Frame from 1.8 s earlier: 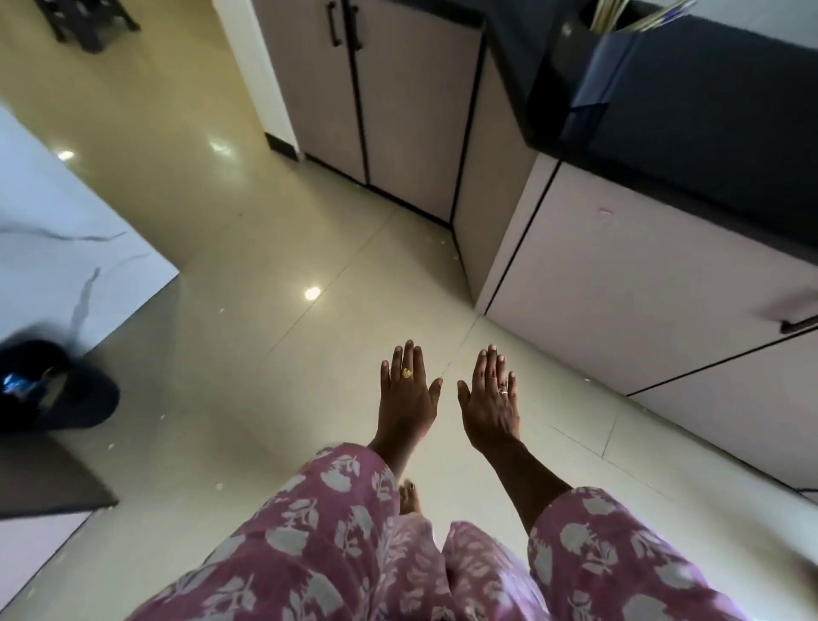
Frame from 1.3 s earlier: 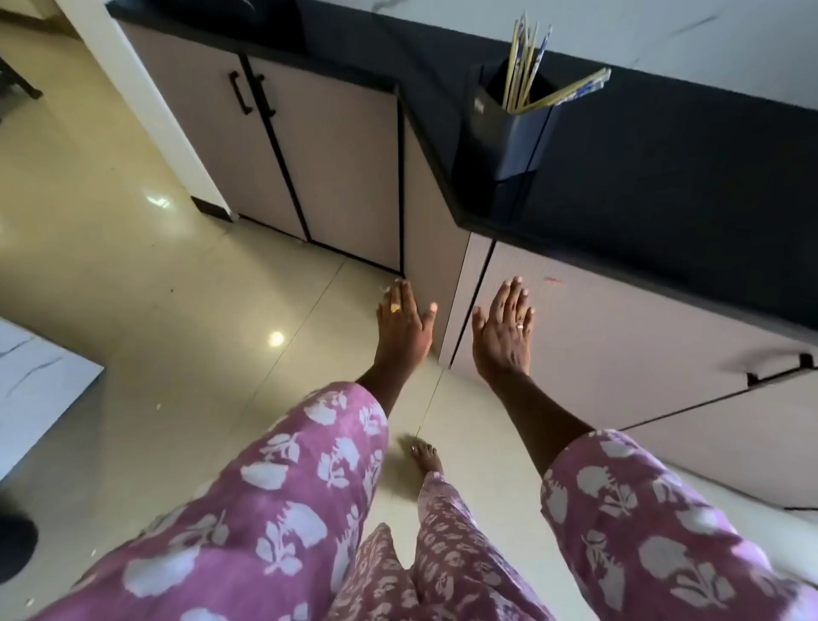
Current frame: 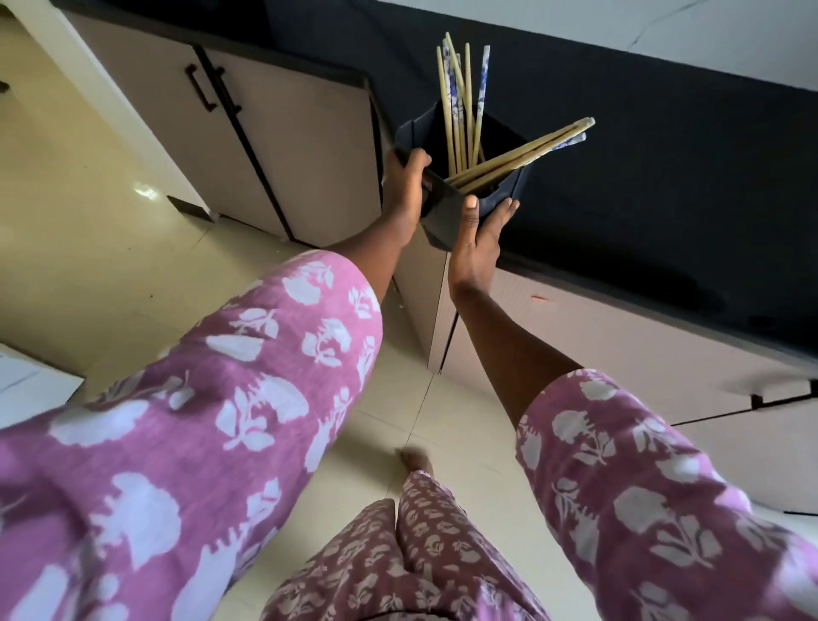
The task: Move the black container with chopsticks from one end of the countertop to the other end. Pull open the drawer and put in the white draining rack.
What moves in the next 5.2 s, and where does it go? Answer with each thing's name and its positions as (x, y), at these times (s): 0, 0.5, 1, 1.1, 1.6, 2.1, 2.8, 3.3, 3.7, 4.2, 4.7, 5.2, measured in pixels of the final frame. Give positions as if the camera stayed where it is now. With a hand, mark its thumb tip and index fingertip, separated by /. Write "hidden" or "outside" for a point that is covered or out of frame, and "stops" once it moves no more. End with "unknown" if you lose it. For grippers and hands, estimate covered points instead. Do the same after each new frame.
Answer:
black chopstick container: (460, 179) (405, 332) (311, 607) outside outside hidden hidden hidden hidden hidden hidden hidden
left hand: (424, 161)/(420, 160) (350, 387)/(336, 371) outside outside outside unknown
right hand: (469, 204)/(507, 200) (432, 397)/(451, 374) outside outside outside unknown

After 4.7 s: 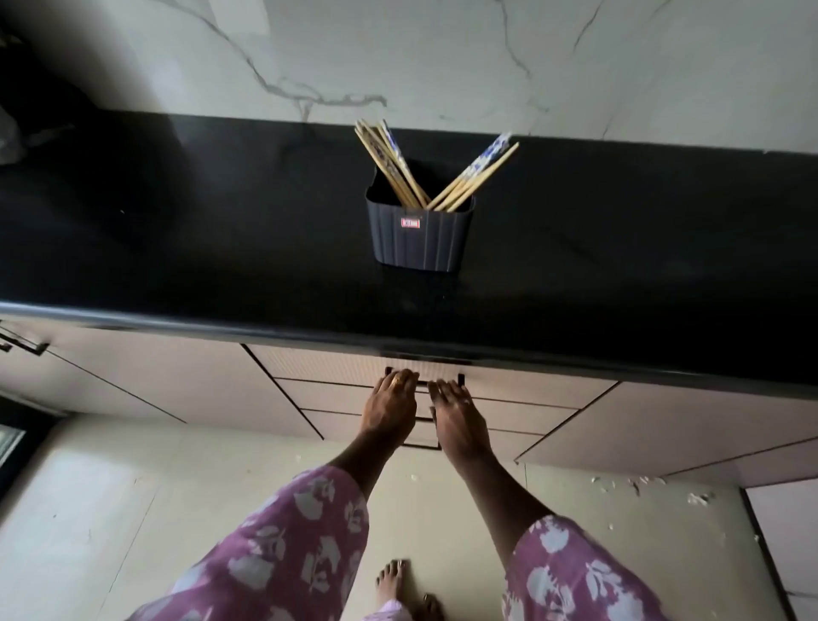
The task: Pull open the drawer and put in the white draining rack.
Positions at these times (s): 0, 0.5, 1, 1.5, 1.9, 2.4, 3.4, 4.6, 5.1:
kitchen drawer with black handle: (426, 380) (427, 389) (427, 396) (421, 457) (421, 493) stops
white draining rack: hidden hidden (416, 361) (416, 361) (416, 361) (416, 361) (417, 441) (420, 475) (420, 475)
left hand: (407, 387)/(414, 362) (410, 389)/(412, 381) (397, 463)/(407, 450) (391, 542)/(383, 503) outside/(366, 579) (368, 581)/(339, 554) (331, 492)/(336, 486) (304, 377)/(320, 347) (355, 307)/(327, 277)
right hand: (433, 421)/(434, 391) (433, 391)/(430, 381) (428, 468)/(427, 459) (418, 570)/(430, 532) outside/(417, 612) (423, 620)/(442, 596) (502, 434)/(488, 427) (511, 415)/(514, 421) (511, 213)/(516, 225)

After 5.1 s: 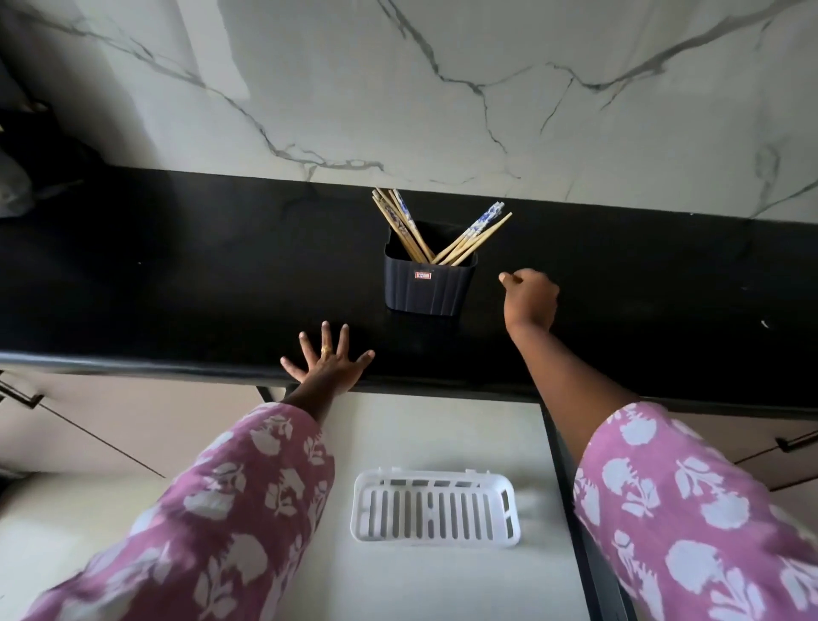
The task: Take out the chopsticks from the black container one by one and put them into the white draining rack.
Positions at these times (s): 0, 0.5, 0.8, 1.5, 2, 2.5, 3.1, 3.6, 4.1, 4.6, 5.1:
wooden chopstick with blue pattern: (482, 239) (481, 239) (508, 230) (451, 342) (429, 499) stops
wooden chopstick with blue pattern: hidden hidden hidden (472, 243) (472, 243) (472, 243) (472, 243) (472, 243) (472, 244) (464, 228) (515, 186)
right hand: (509, 272)/(512, 281) (468, 245)/(477, 246) (505, 227)/(505, 231) (451, 323)/(444, 320) (417, 490)/(406, 494) (423, 502)/(411, 505) (423, 525)/(419, 519) (447, 335)/(445, 338) (474, 233)/(484, 248) (476, 215)/(475, 215) (563, 151)/(558, 148)

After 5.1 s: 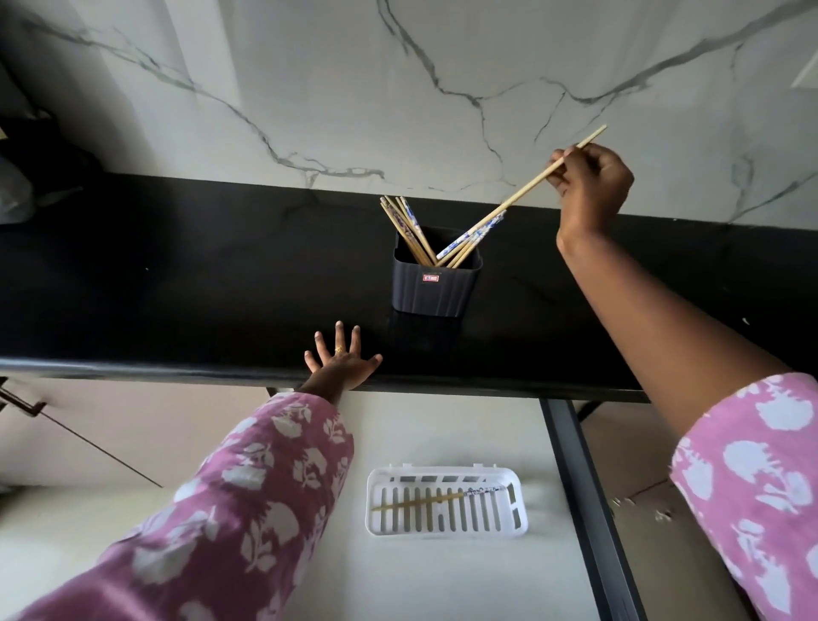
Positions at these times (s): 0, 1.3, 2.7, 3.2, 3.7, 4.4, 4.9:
wooden chopstick with blue pattern: (521, 192) (442, 504) stops
wooden chopstick with blue pattern: hidden hidden (477, 239) (476, 240) (481, 234) (495, 229) (491, 262)
left hand: (381, 359)/(356, 330) (380, 360)/(355, 329) (382, 360)/(355, 329) (379, 361)/(355, 328) (380, 360)/(355, 327) (436, 226)/(428, 222) (462, 205)/(464, 218)
right hand: (566, 160)/(561, 157) (397, 502)/(399, 510) (464, 351)/(451, 347) (487, 231)/(492, 236) (490, 219)/(492, 223) (544, 232)/(547, 240) (496, 295)/(502, 316)

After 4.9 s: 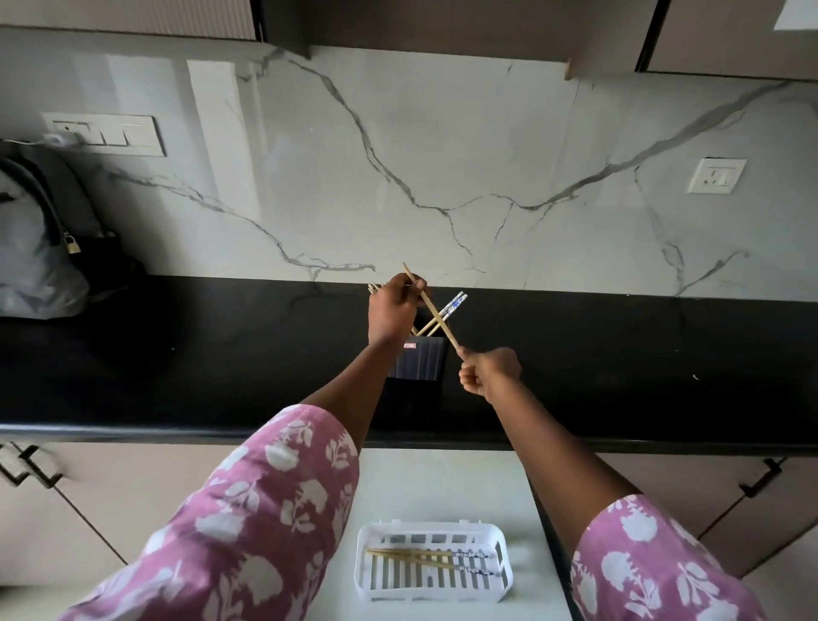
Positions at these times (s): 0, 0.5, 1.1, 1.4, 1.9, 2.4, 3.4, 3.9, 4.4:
wooden chopstick with blue pattern: (441, 321) (433, 376) (422, 536) (426, 566) (429, 567) (432, 587) stops
wooden chopstick with blue pattern: hidden hidden (447, 314) (447, 314) (447, 314) (447, 314) (446, 315) (454, 311) (464, 299)
left hand: (419, 283)/(422, 292) (422, 337)/(417, 351) (357, 419)/(338, 400) (358, 426)/(342, 402) (360, 425)/(345, 406) (360, 423)/(346, 407) (373, 415)/(352, 394) (377, 414)/(357, 401) (395, 361)/(375, 375)
right hand: (455, 351)/(460, 367) (427, 379)/(431, 371) (419, 539)/(412, 539) (428, 560)/(425, 573) (426, 553)/(420, 560) (436, 550)/(429, 547) (450, 301)/(457, 308) (458, 296)/(464, 301) (498, 284)/(495, 287)

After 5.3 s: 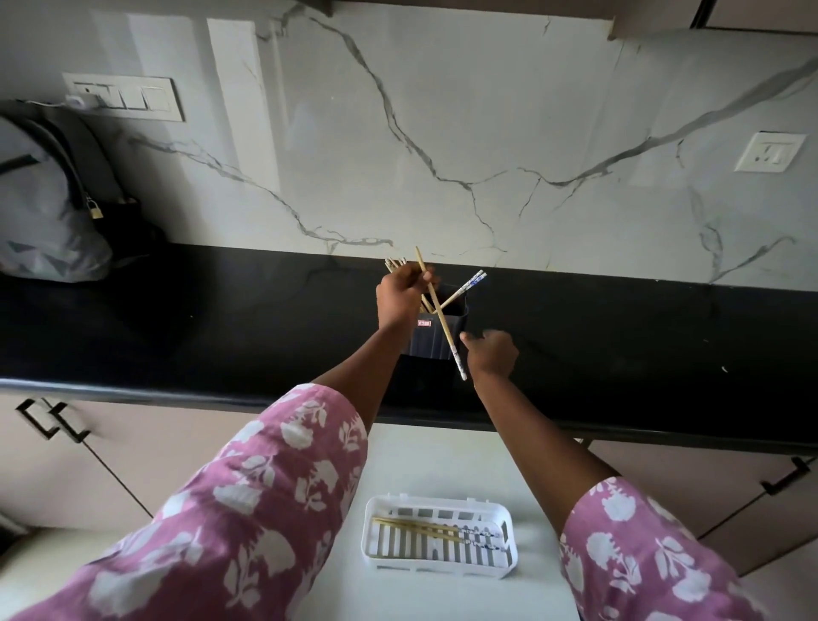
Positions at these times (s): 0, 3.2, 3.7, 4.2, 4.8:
wooden chopstick with blue pattern: (441, 314) (435, 556) stops
wooden chopstick with blue pattern: (461, 292) (455, 291) (468, 281) (482, 269) (425, 278)
right hand: (463, 335)/(475, 343) (463, 268)/(476, 283) unknown

